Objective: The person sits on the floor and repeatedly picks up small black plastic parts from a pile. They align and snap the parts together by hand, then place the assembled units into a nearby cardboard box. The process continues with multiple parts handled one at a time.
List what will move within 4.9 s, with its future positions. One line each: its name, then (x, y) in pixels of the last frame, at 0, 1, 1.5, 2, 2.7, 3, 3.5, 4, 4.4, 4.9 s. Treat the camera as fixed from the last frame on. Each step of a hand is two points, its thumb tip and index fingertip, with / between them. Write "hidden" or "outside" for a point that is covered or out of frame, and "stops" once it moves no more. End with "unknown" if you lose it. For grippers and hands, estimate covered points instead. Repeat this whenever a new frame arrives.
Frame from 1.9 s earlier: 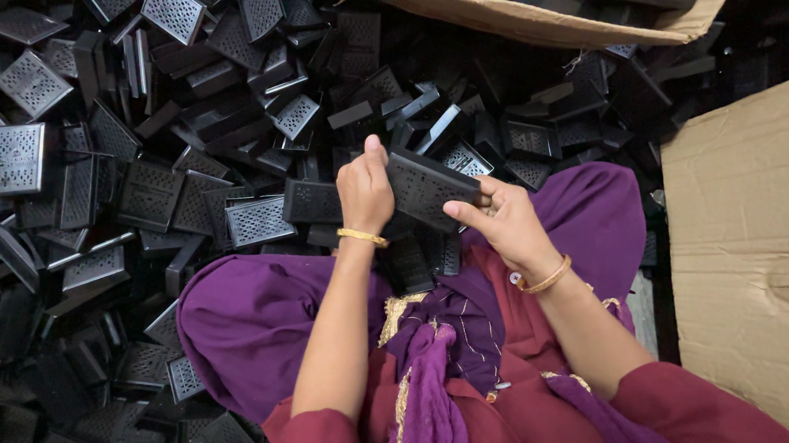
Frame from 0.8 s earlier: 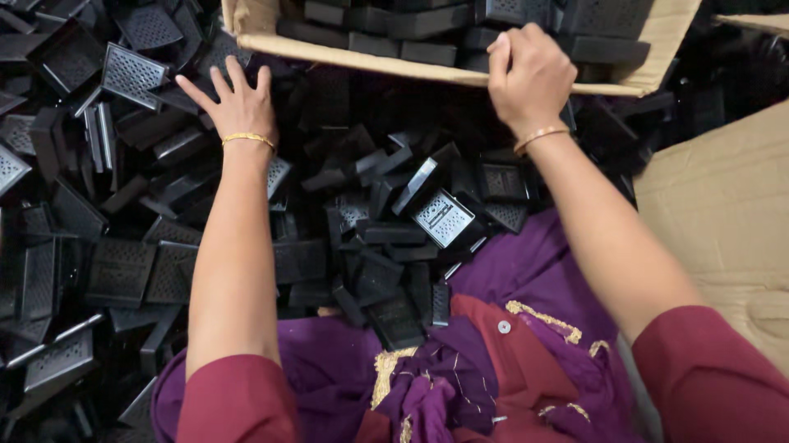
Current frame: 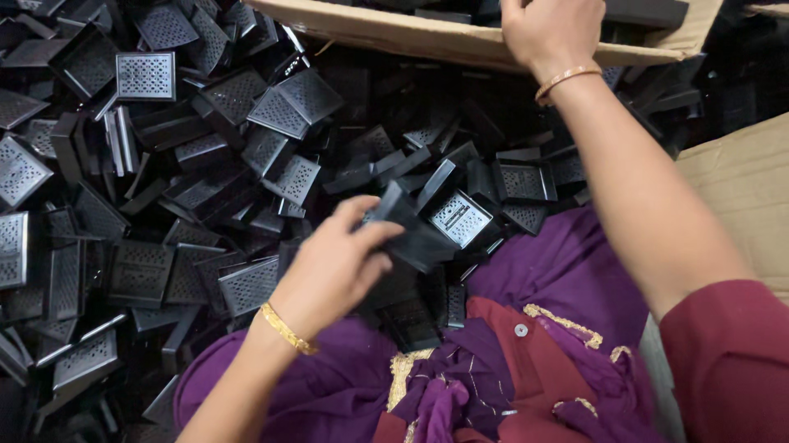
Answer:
open cardboard box: hidden outside outside (476, 22) (483, 24) (492, 29) (490, 25) outside outside outside
black perforated plastic part: hidden hidden (413, 327) (373, 333) stops
black perforated plastic part: (407, 228) (448, 216) stops
bunch of black plastic parts: hidden hidden hidden hidden (102, 138) (147, 154) (468, 342) stops
left hand: (372, 260)/(384, 229) (239, 76)/(247, 26) (326, 282)/(339, 212) (173, 160)/(103, 108) (139, 164)/(106, 134) (189, 207)/(147, 173) (282, 177)/(288, 142) (223, 63)/(226, 52) (239, 34)/(207, 54) (247, 51)/(246, 50)

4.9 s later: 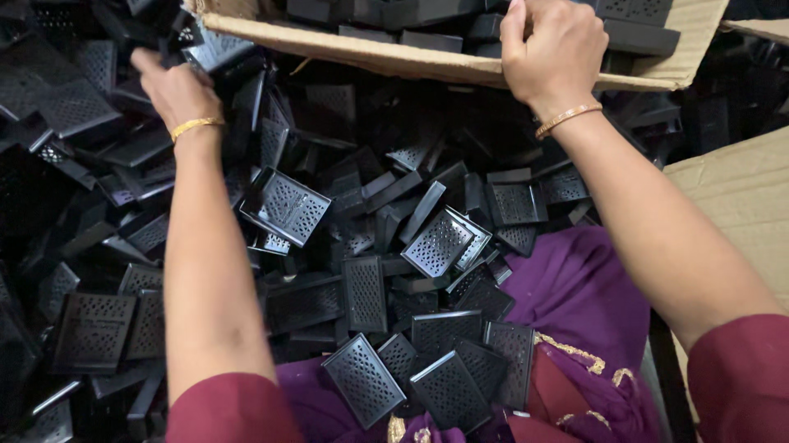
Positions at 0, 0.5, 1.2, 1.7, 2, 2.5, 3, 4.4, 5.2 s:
open cardboard box: (459, 37) (461, 38) (462, 42) (460, 42) (458, 40) (450, 39) (457, 48) (452, 37) (471, 48)
left hand: (207, 69)/(207, 68) (227, 83)/(211, 87) (283, 150)/(268, 92) (276, 136)/(260, 80) (269, 117)/(250, 85) (245, 83)/(241, 82) (413, 352)/(410, 310) (215, 112)/(211, 96) (423, 401)/(430, 316)
right hand: (521, 10)/(520, 27) (522, 14)/(525, 31) (517, 16)/(522, 33) (516, 16)/(519, 33) (513, 13)/(518, 31) (509, 15)/(514, 30) (506, 22)/(516, 36) (517, 18)/(521, 35) (516, 20)/(526, 33)

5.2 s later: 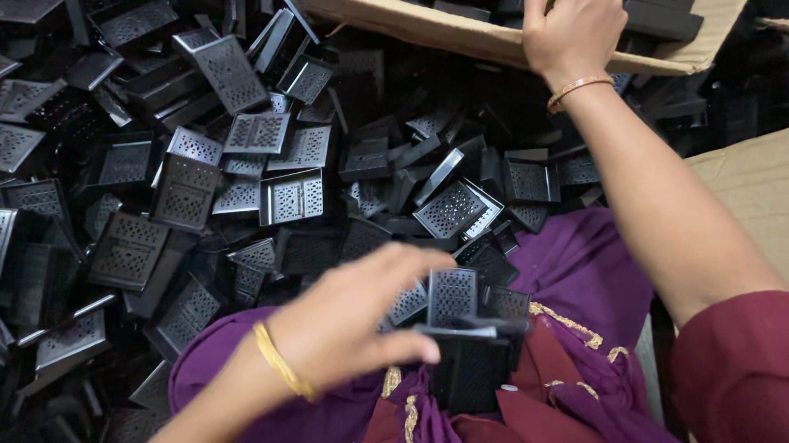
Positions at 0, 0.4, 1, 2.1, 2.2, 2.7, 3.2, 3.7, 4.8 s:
open cardboard box: (499, 25) (494, 18) (483, 10) (473, 2) (473, 4) (493, 15) (508, 37) (525, 61) (525, 61)
left hand: (414, 332)/(428, 254) (235, 118)/(242, 101) (239, 66)/(234, 34) (300, 55)/(303, 25) (301, 51)/(300, 31) (347, 104)/(348, 104) (407, 254)/(441, 218) (351, 203)/(333, 164) (360, 208)/(361, 190)

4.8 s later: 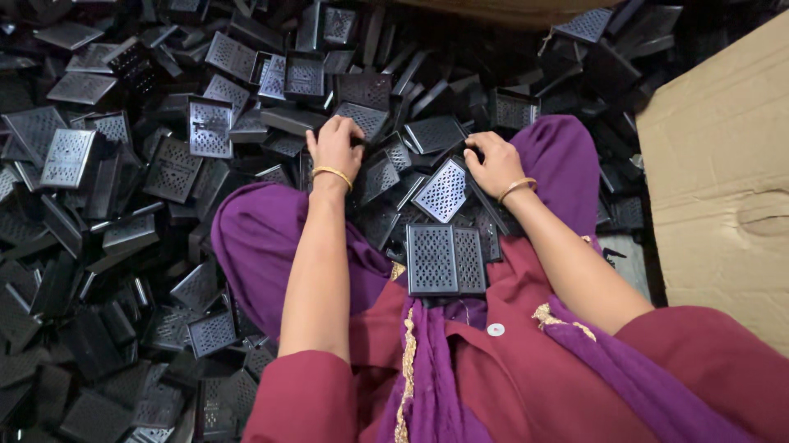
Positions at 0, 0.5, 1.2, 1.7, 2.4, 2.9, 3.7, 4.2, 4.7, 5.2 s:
black perforated plastic tray: hidden hidden (356, 138) (363, 142) (341, 171) (351, 172) (358, 177) (351, 178) hidden hidden
black perforated plastic lid: hidden hidden (415, 129) (415, 129) (423, 142) (338, 131) (342, 150) (329, 152) hidden hidden
black perforated plastic tray: hidden hidden (373, 224) (373, 224) (373, 224) (373, 224) (373, 224) (373, 224) (372, 204) (345, 137)
left hand: (362, 147)/(363, 129) (347, 115)/(336, 106) (379, 193)/(372, 162) (337, 152)/(327, 131) (299, 140)/(331, 129) (317, 143)/(350, 124) (326, 146)/(362, 129) (302, 140)/(332, 153) (380, 179)/(376, 169) (328, 137)/(330, 110)
right hand: (464, 148)/(465, 138) (467, 155)/(467, 141) (448, 139)/(465, 94) (405, 188)/(427, 127) (460, 176)/(423, 161) (347, 178)/(366, 162) (364, 190)/(394, 185) (366, 203)/(385, 190) outside (442, 154)/(455, 103)

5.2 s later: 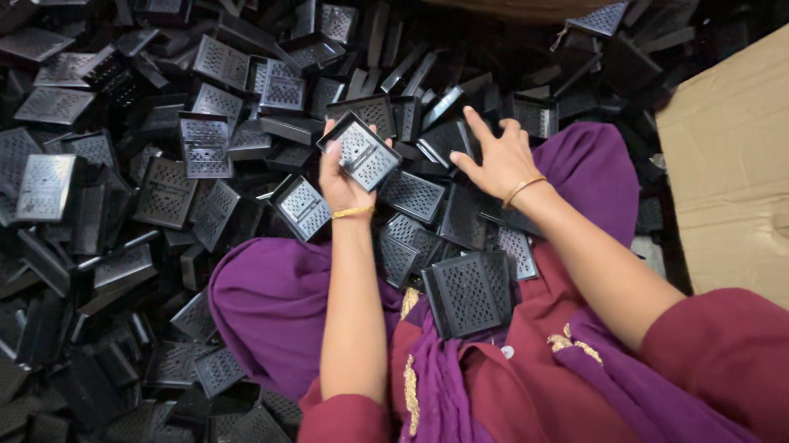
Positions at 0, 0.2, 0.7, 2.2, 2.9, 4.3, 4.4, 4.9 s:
black perforated plastic tray: (359, 151) (369, 164) (371, 172) (369, 189) hidden hidden hidden hidden
black perforated plastic lid: (472, 150) (457, 129) (384, 159) (372, 181) hidden hidden hidden hidden
black perforated plastic tray: hidden hidden hidden hidden (295, 169) (361, 169) (360, 168) (365, 178)
black perforated plastic lid: hidden hidden hidden hidden (408, 196) (367, 148) (368, 148) (373, 170)
left hand: (333, 147)/(333, 116) (314, 146)/(350, 120) (337, 148)/(371, 120) (315, 147)/(339, 157) (323, 160)/(300, 150) (324, 140)/(350, 109) (324, 141)/(350, 109) (327, 141)/(354, 115)
right hand: (453, 158)/(467, 103) (449, 141)/(454, 101) (374, 179)/(390, 152) (378, 207)/(383, 170) (477, 16)/(481, 5) (356, 168)/(372, 131) (356, 166)/(371, 132) (365, 195)/(376, 163)

